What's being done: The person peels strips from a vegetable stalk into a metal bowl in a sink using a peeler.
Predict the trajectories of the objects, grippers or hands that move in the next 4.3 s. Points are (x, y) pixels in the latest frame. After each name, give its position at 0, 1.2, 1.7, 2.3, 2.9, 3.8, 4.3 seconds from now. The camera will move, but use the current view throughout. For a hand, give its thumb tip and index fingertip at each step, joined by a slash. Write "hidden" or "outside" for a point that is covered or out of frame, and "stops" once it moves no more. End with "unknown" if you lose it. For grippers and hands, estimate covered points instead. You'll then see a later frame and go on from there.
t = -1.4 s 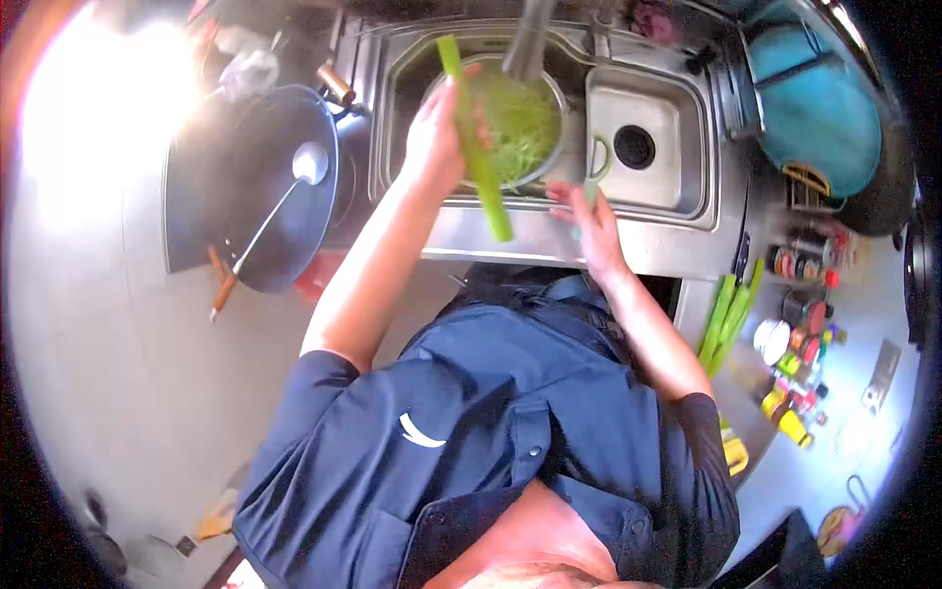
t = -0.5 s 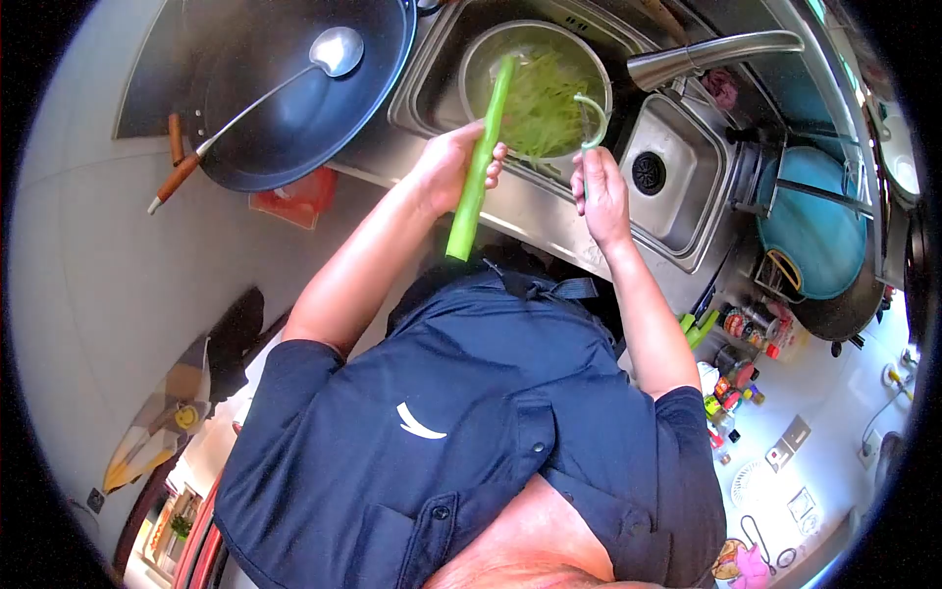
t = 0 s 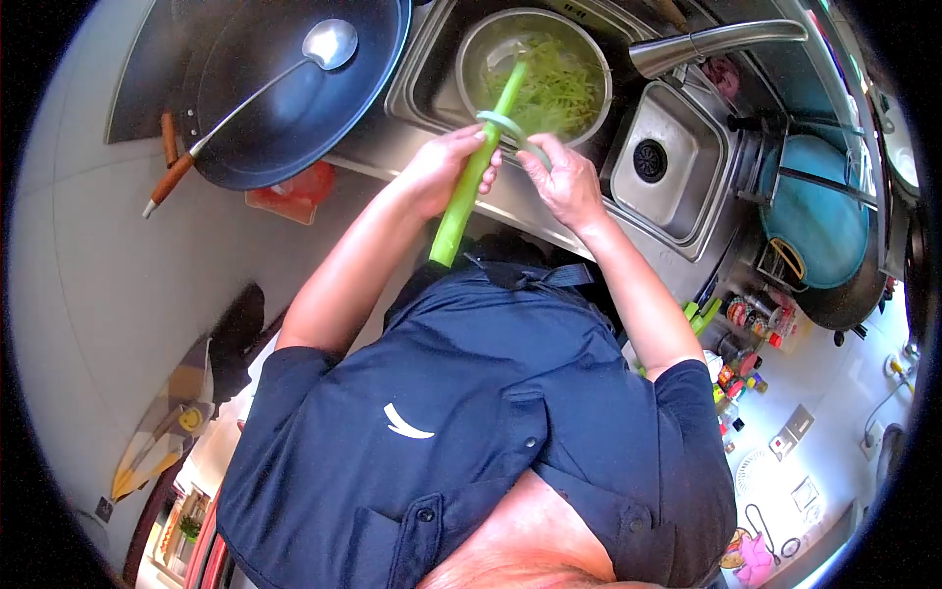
slender green vegetable stalk: (478, 165) (462, 163) (460, 166) (455, 169) (458, 171) (470, 175) (476, 162)
pale green vegetable peeler: (514, 133) (502, 127) (517, 110) (539, 92) (549, 83) (539, 98) (563, 108)
right hand: (520, 155)/(534, 141) (511, 144)/(521, 128) (522, 135)/(531, 121) (541, 117)/(547, 115) (555, 104)/(561, 104) (545, 117)/(552, 122) (562, 106)/(572, 106)

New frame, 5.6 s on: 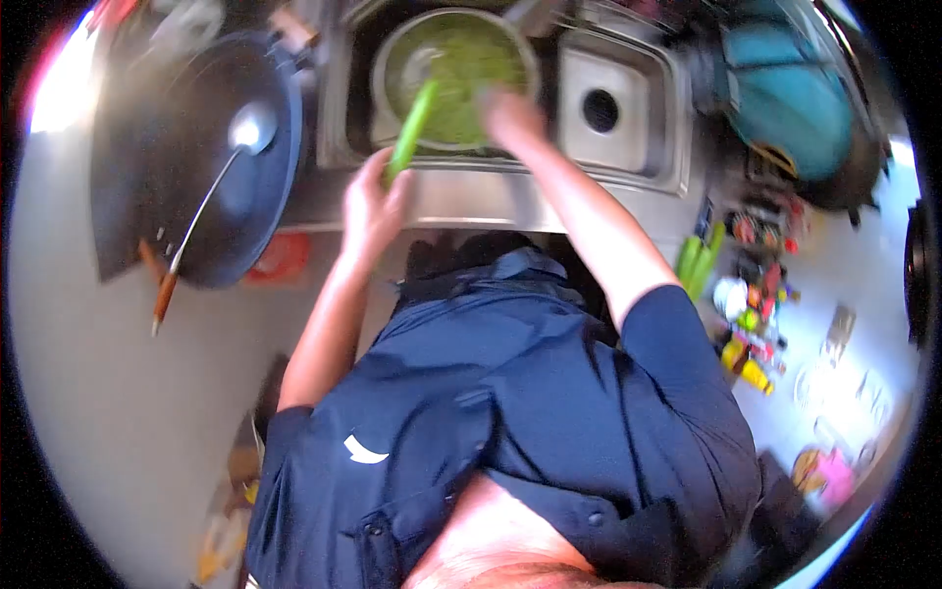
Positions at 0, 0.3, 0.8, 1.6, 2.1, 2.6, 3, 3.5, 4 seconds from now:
slender green vegetable stalk: (402, 150) (458, 161) (637, 221) (681, 283) (690, 272) stops
pale green vegetable peeler: (487, 103) (536, 132) (672, 305) (700, 311) (685, 314) (699, 319) (701, 326) (671, 273) (668, 266)
thick green vegetable stalk: (687, 262) (687, 262) (687, 262) (687, 262) (687, 262) (730, 323) (692, 300) (641, 220) (505, 169)
left hand: (405, 173)/(390, 149) (457, 171)/(449, 148) (645, 213)/(635, 190) (679, 278)/(668, 260) (673, 274)/(661, 266) (677, 278)/(672, 269) (676, 307)/(694, 307) (659, 249)/(662, 228) (567, 197)/(562, 172)
right hand: (482, 103)/(495, 100) (530, 152)/(540, 147) (664, 304)/(671, 308) (691, 314)/(698, 318) (673, 323)/(685, 323) (685, 322)/(692, 320) (685, 332)/(687, 317) (666, 278)/(673, 279) (666, 276)/(676, 276)

